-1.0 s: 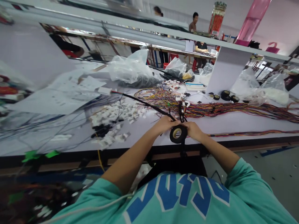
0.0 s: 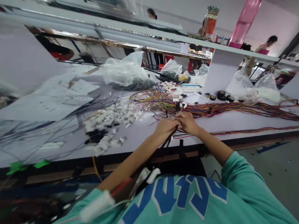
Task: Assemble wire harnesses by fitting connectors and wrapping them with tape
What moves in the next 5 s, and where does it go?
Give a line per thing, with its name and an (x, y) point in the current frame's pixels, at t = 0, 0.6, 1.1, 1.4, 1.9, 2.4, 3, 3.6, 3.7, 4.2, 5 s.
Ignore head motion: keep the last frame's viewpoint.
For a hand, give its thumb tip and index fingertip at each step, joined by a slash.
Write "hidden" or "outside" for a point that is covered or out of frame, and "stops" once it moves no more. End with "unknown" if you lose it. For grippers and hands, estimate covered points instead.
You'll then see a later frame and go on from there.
black tape roll: (178, 134) (174, 136) (174, 137) (177, 135) (182, 133) (179, 130) (181, 138) (184, 130) (184, 130) (184, 123) hidden
right hand: (173, 126)/(173, 123) (178, 129)/(178, 130) (179, 130)/(178, 127) (180, 124)/(179, 127) (176, 142)/(177, 134) (178, 129)/(174, 123) (167, 132)/(167, 131) (180, 137)/(179, 135) (179, 134)/(180, 130) (183, 125)/(181, 124) (181, 125)/(179, 126)

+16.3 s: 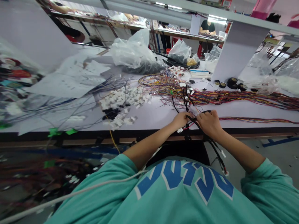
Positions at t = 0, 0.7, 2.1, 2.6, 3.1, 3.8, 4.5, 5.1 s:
black tape roll: (207, 114) (203, 107) (198, 102) (218, 87) (214, 99) (216, 110) stops
black-taped wire harness with white connectors: (191, 118) (192, 117) (189, 114) (190, 117) (189, 121) (190, 119) (188, 115) (181, 112)
left hand: (190, 118)/(193, 120) (196, 118)/(195, 119) (194, 112)/(192, 113) (192, 118)/(194, 114) (193, 121)/(190, 124) (190, 100)/(187, 100) (168, 95)/(168, 94) (149, 102)/(152, 92)
right hand: (198, 119)/(198, 119) (198, 115)/(195, 114) (191, 111)/(192, 113) (204, 87)/(203, 90) (210, 103)/(209, 97) (213, 110)/(214, 106) (186, 102)/(186, 104) (163, 105)/(164, 109)

